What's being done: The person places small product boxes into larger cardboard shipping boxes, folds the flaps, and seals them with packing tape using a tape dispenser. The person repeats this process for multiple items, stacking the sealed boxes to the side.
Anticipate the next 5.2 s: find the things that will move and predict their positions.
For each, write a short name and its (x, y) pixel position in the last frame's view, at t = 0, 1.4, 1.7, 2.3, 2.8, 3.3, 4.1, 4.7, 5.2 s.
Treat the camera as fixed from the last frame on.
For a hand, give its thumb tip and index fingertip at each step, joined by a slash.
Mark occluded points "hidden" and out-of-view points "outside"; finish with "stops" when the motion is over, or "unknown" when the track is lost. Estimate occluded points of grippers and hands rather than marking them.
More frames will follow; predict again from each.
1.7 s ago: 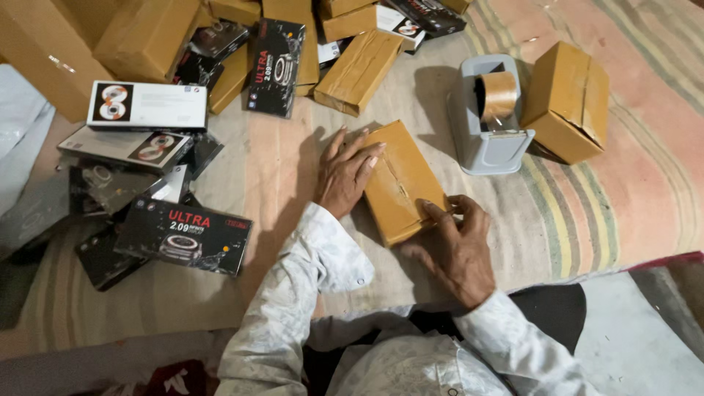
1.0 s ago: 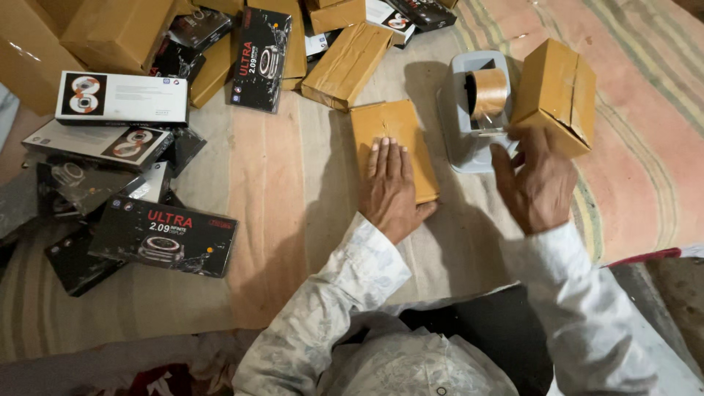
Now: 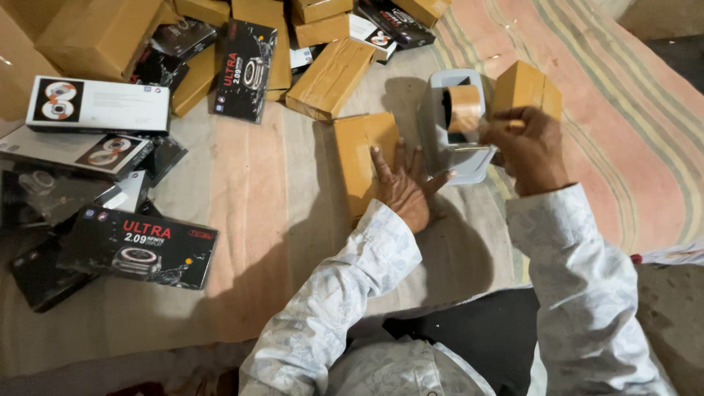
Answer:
brown cardboard shipping box: (371, 165) (371, 163) (374, 164) (377, 164) (377, 179) (374, 205) (381, 218) (392, 218) (392, 220)
strip of clear packing tape: (471, 134) (468, 161) (471, 164) (458, 200) (453, 251) (428, 255) (360, 212) (392, 222) (392, 222)
left hand: (439, 205)/(449, 173) (443, 215)/(446, 179) (444, 214)/(444, 181) (442, 218)/(440, 183) (395, 169)/(381, 134) (378, 183)/(352, 141) (348, 196)/(330, 171) (366, 208)/(335, 171) (346, 200)/(335, 172)
right hand: (485, 136)/(494, 124) (464, 177)/(466, 190) (473, 180)/(475, 194) (465, 202)/(472, 218) (462, 254)/(468, 276) (438, 252)/(449, 277) (372, 216)/(394, 224) (428, 237)/(467, 225) (343, 290)/(356, 198)

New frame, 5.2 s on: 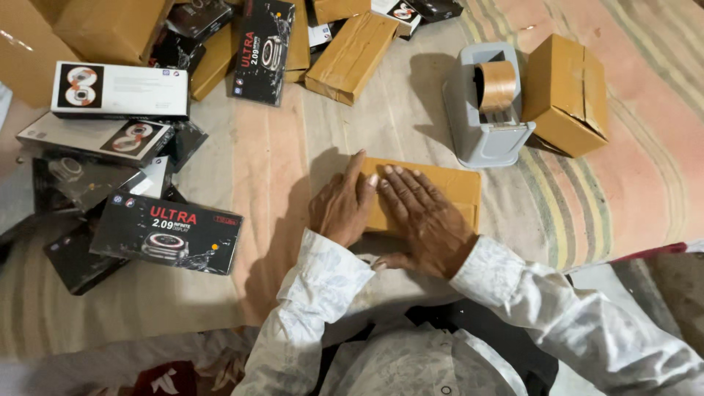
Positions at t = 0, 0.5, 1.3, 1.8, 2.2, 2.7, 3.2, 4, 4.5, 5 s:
brown cardboard shipping box: (420, 198) (413, 201) (413, 206) (415, 207) (411, 207) (411, 210) (413, 208) (420, 209) (412, 216) (399, 231)
left hand: (372, 179)/(359, 151) (349, 180)/(349, 178) (441, 191)/(426, 154) (412, 161)/(396, 148) (397, 192)/(391, 158) (402, 199)/(392, 158) (438, 190)/(418, 155) (402, 176)/(382, 153) (344, 194)/(356, 173) (344, 210)/(341, 186)
right hand: (373, 270)/(383, 176) (351, 237)/(366, 166) (442, 224)/(475, 174) (424, 233)/(458, 180) (401, 210)/(417, 171) (420, 222)/(433, 179) (439, 218)/(451, 180) (428, 260)/(446, 206) (430, 246)/(461, 184) (442, 201)/(430, 178)

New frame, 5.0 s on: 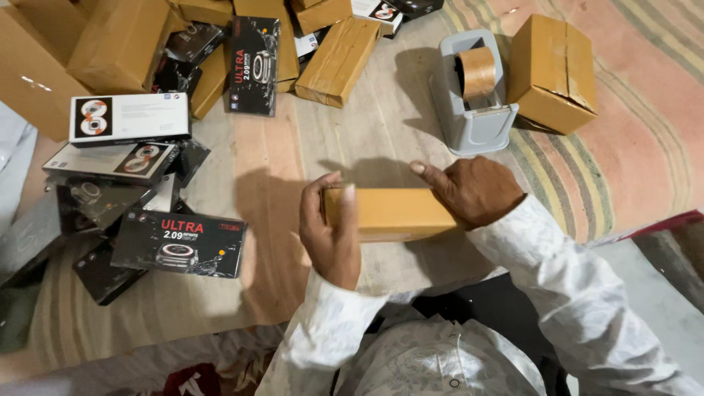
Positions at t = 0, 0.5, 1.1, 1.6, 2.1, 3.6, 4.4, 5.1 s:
brown cardboard shipping box: (394, 212) (391, 213) (390, 191) (389, 182) (388, 180) (397, 178) (401, 177) (513, 202)
left hand: (336, 195)/(335, 175) (361, 184)/(353, 192) (341, 199)/(316, 183) (385, 236)/(349, 171) (376, 229)/(363, 175) (380, 156)/(364, 138) (368, 163)/(362, 141) (333, 206)/(332, 184)
right hand: (435, 181)/(422, 161) (381, 182)/(406, 188) (428, 193)/(458, 161) (414, 222)/(426, 159) (426, 218)/(428, 170) (406, 152)/(415, 130) (424, 144)/(428, 132) (565, 209)/(574, 185)

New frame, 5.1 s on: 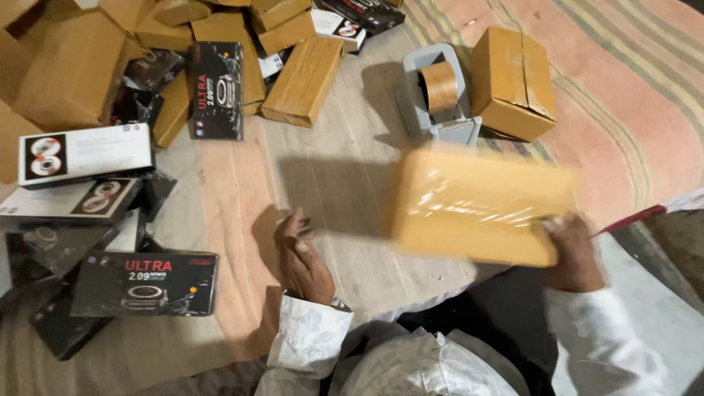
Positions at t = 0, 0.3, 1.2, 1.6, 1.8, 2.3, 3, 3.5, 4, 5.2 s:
brown cardboard shipping box: (484, 207) (652, 67) (569, 70) stops
brown cardboard shipping box with loose flaps: hidden hidden hidden hidden hidden hidden outside outside (286, 119) (356, 209)
black ULTRA smartwatch box: (145, 284) (145, 284) (145, 284) (145, 284) (145, 284) (201, 218) (211, 200) stops
left hand: (302, 232)/(301, 208) (337, 225)/(334, 216) (334, 228)/(329, 220) (294, 248)/(277, 232) (188, 275)/(116, 297) (216, 218)/(162, 232) (248, 82)/(224, 65) outside (238, 167)/(229, 139) (328, 244)/(307, 194)
right hand: (530, 215)/(537, 191) (686, 120)/(660, 114) (506, 162)/(517, 140) (343, 226)/(343, 211) (345, 230)/(345, 216) (345, 226)/(344, 215) (358, 232)/(353, 211) (353, 237)/(350, 210) (375, 221)/(383, 191) (392, 230)/(416, 157)

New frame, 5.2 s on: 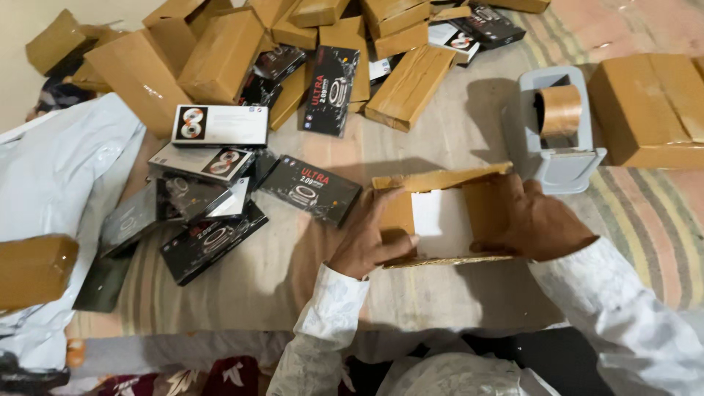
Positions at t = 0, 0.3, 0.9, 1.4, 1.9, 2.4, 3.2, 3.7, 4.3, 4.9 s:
brown cardboard shipping box with loose flaps: (443, 216) (436, 219) (438, 227) (439, 226) (434, 213) (432, 218) (439, 225) (435, 230) (453, 189) (445, 186)
black ULTRA smartwatch box: (310, 190) (307, 194) (314, 151) (467, 194) (446, 215) (424, 221) (421, 205) hidden hidden hidden
left hand: (407, 245)/(396, 193) (326, 231)/(325, 176) (343, 198)/(316, 126) (460, 246)/(464, 163) (431, 236)/(452, 175) (426, 251)/(426, 223) (420, 235)/(389, 184) (418, 233)/(414, 205) (500, 210)/(467, 157) (517, 217)/(526, 177)
right hand: (475, 244)/(514, 174) (461, 250)/(503, 185) (503, 219)/(510, 180) (501, 214)/(511, 184) (499, 204)/(499, 188) (460, 267)/(463, 237) (484, 213)/(499, 180) (470, 207)/(467, 188) (591, 171)/(609, 160) (553, 126)/(586, 104)

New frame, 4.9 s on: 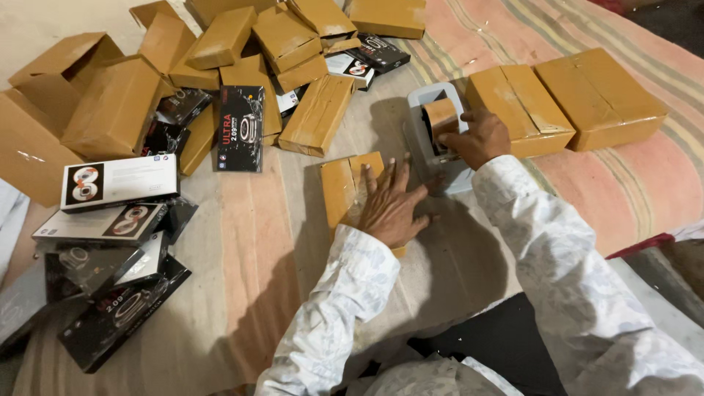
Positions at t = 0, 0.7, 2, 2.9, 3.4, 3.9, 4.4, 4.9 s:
brown cardboard shipping box with loose flaps: (361, 204) (360, 201) (358, 196) (359, 203) (366, 204) (394, 236) (391, 240) (393, 242)
strip of clear packing tape: hidden (454, 170) (453, 169) (449, 215) (444, 253) (389, 235) (378, 227) (377, 231)
left hand: (429, 222)/(429, 185) (423, 223)/(426, 189) (430, 209)/(429, 184) (421, 210)/(427, 193) (388, 187)/(362, 137) (366, 215)/(330, 206) (359, 221)/(331, 221) (362, 216)/(331, 215)
right hand: (442, 138)/(464, 117) (461, 169)/(478, 162) (457, 182)/(454, 189) (456, 216)/(461, 228) (454, 259)/(470, 205) (418, 251)/(419, 189) (397, 227)/(389, 180) (387, 239)/(394, 189)

